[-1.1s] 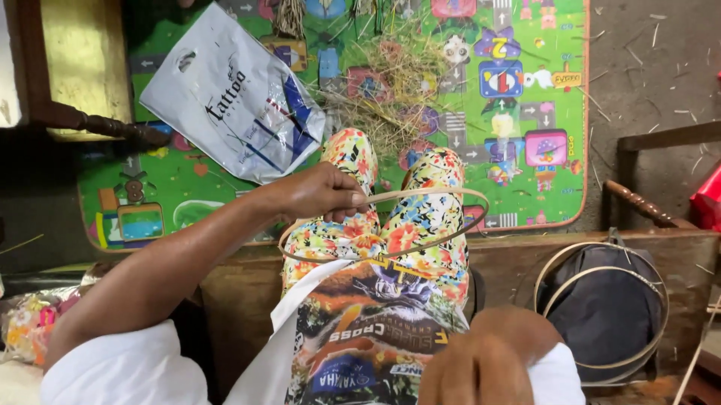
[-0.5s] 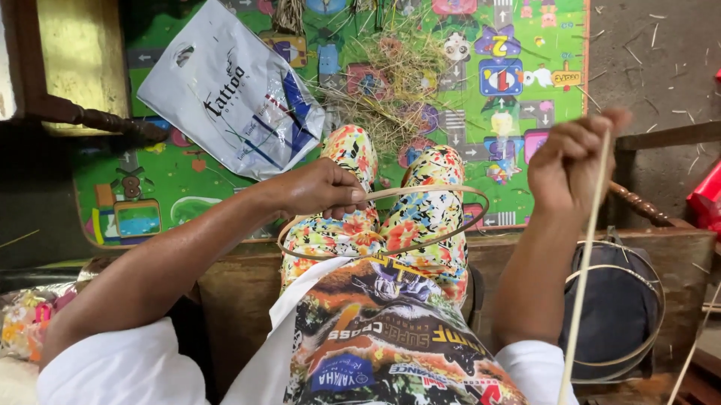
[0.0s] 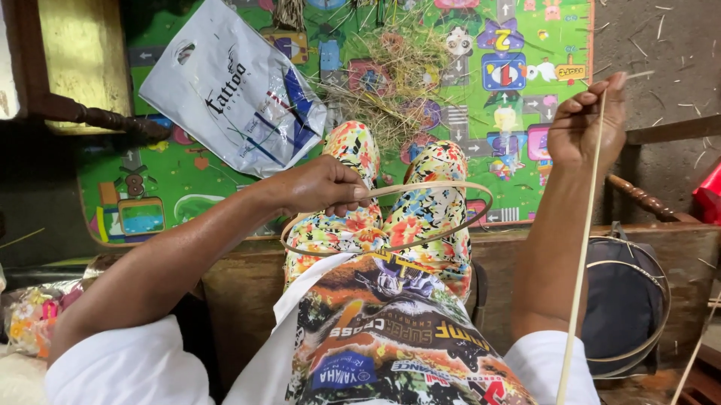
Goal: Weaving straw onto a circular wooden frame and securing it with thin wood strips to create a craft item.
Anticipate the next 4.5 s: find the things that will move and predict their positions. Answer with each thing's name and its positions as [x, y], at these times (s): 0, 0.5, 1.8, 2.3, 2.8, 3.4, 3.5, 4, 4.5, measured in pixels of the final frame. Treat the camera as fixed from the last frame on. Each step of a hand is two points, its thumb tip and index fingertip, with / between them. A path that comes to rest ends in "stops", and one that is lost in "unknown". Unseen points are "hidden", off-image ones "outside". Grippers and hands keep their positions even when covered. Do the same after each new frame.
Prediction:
thin wooden hoop: [408, 187] [400, 187] [395, 195] [398, 196] [401, 206] [395, 183] [398, 183] [394, 184] [388, 174]
long thin pale wood strip: [586, 239] hidden [377, 244] [378, 251] [421, 137] [389, 156] [391, 146] [375, 171] [372, 188]
left hand: [364, 194]/[368, 205] [368, 190]/[370, 203] [370, 195]/[375, 199] [372, 193]/[372, 201] [374, 204]/[374, 211] [362, 185]/[363, 193] [365, 182]/[364, 191] [364, 182]/[363, 191] [354, 173]/[354, 181]
right hand: [623, 76]/[613, 80] [521, 209]/[517, 209] [372, 216]/[375, 232] [372, 208]/[374, 229] [444, 108]/[458, 118] [519, 159]/[518, 159] [473, 219]/[471, 212] [360, 160]/[371, 131] [371, 193]/[377, 197]

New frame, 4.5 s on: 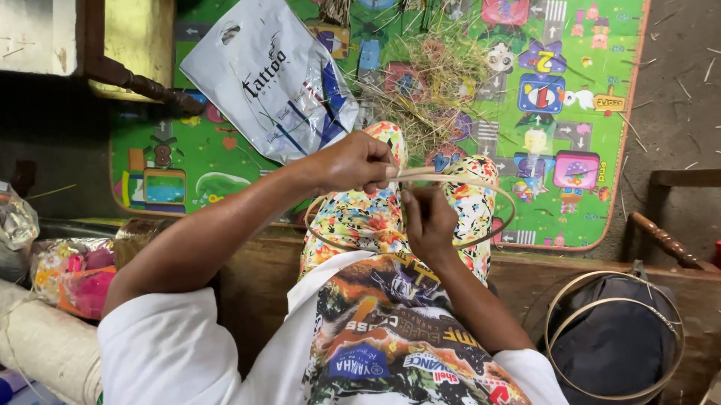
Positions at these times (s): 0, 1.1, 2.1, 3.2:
thin wooden hoop: [428, 177] [447, 224] [440, 206] [454, 225]
long thin pale wood strip: [407, 189] [428, 210] [408, 222] [437, 207]
left hand: [394, 171]/[393, 179] [419, 224]/[416, 225] [405, 207]/[406, 205] [425, 222]/[426, 222]
right hand: [405, 194]/[411, 198] [435, 208]/[439, 212] [410, 234]/[426, 207] [448, 206]/[456, 201]

